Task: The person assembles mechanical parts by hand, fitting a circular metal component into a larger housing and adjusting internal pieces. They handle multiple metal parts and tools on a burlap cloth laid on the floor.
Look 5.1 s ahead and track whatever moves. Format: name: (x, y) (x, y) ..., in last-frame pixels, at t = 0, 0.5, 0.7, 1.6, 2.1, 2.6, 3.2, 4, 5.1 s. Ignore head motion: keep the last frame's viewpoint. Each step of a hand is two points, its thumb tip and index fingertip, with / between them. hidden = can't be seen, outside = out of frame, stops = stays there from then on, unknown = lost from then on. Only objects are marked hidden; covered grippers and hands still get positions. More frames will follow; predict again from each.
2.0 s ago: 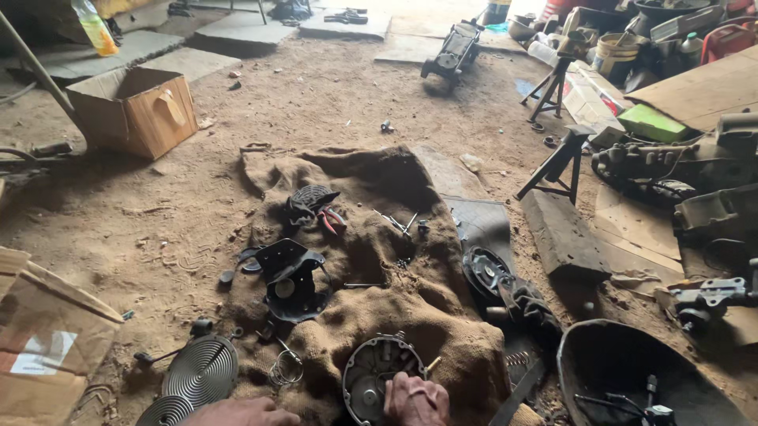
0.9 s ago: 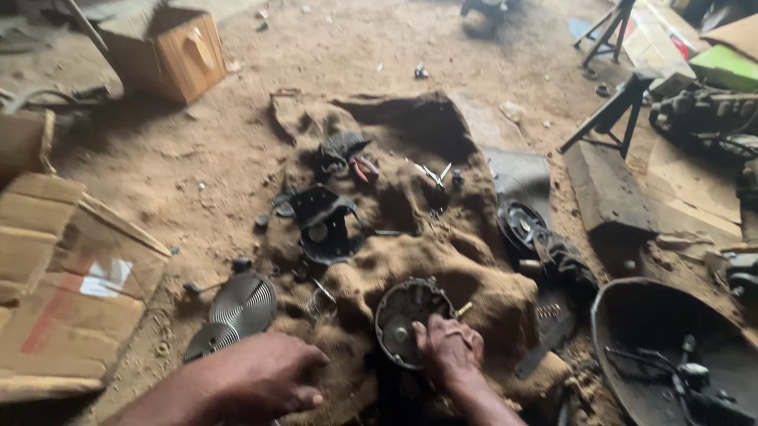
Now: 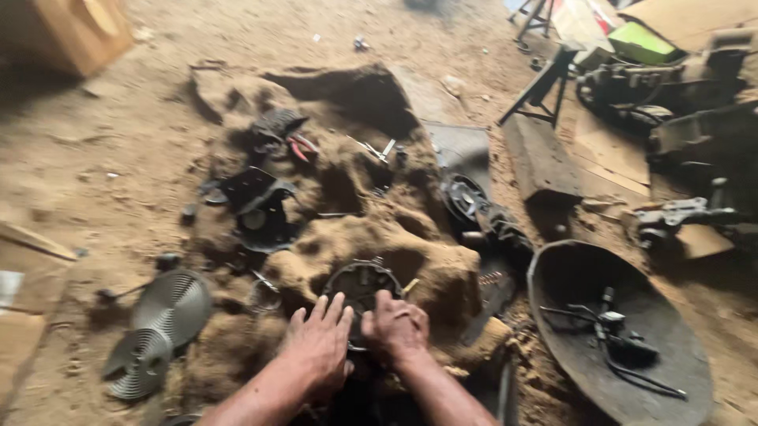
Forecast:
brown burlap cloth: (332, 219) (332, 219) (332, 219) (332, 219) (351, 215) (345, 217) stops
left hand: (345, 367)/(350, 308) (353, 381)/(362, 324) (353, 384)/(363, 329) (353, 356)/(362, 335) (352, 360)/(360, 336) (350, 360)/(360, 338) (358, 381)/(360, 335) (361, 380)/(363, 333) (363, 359)/(358, 347)
right hand: (371, 313)/(386, 312) (378, 309)/(388, 307) (378, 310)/(390, 310) (388, 303)/(400, 308) (477, 271)/(483, 263) (422, 291)/(414, 283) (421, 283)/(432, 270) (387, 304)/(395, 300) (381, 309)/(393, 313)

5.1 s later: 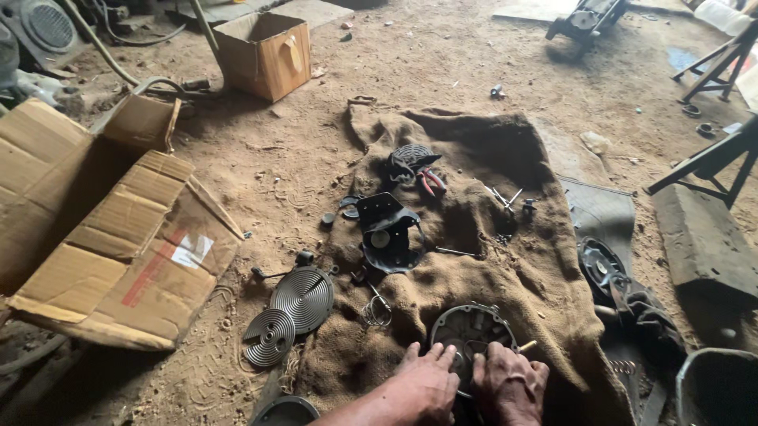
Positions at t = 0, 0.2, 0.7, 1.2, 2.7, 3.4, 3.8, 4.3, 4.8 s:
left hand: (450, 401)/(444, 387) (456, 400)/(452, 380) (447, 407)/(448, 384) (450, 384)/(449, 368) (449, 383)/(452, 362) (449, 399)/(455, 378) outside/(457, 377) outside/(458, 373) (446, 388)/(448, 376)
right hand: (477, 355)/(490, 362) (478, 356)/(491, 365) (478, 353)/(492, 365) (478, 351)/(493, 360) (468, 341)/(482, 350) (472, 351)/(485, 363) (559, 339)/(544, 352) (516, 346)/(514, 365) (501, 348)/(517, 367)

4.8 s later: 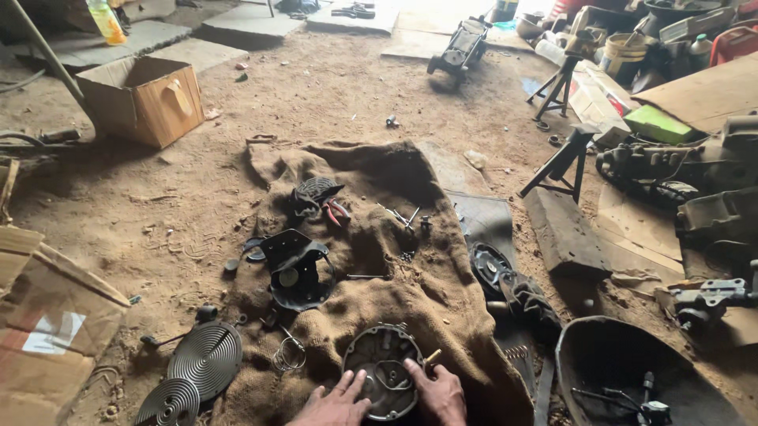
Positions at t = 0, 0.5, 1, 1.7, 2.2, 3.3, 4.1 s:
round metal housing: (384, 370) (347, 355) (312, 375) (310, 369) (342, 371) (377, 378) (380, 391)
left hand: (361, 414)/(364, 400) (317, 356)/(326, 337) (312, 371)/(300, 382) (314, 356)/(296, 360) (355, 361)/(324, 363) (374, 420)/(381, 404) (312, 351)/(306, 343)
right hand: (408, 361)/(427, 374) (334, 353)/(357, 343) outside/(258, 413) (337, 362)/(344, 353) (377, 343)/(350, 365) (422, 333)/(423, 337) (399, 365)/(410, 345)

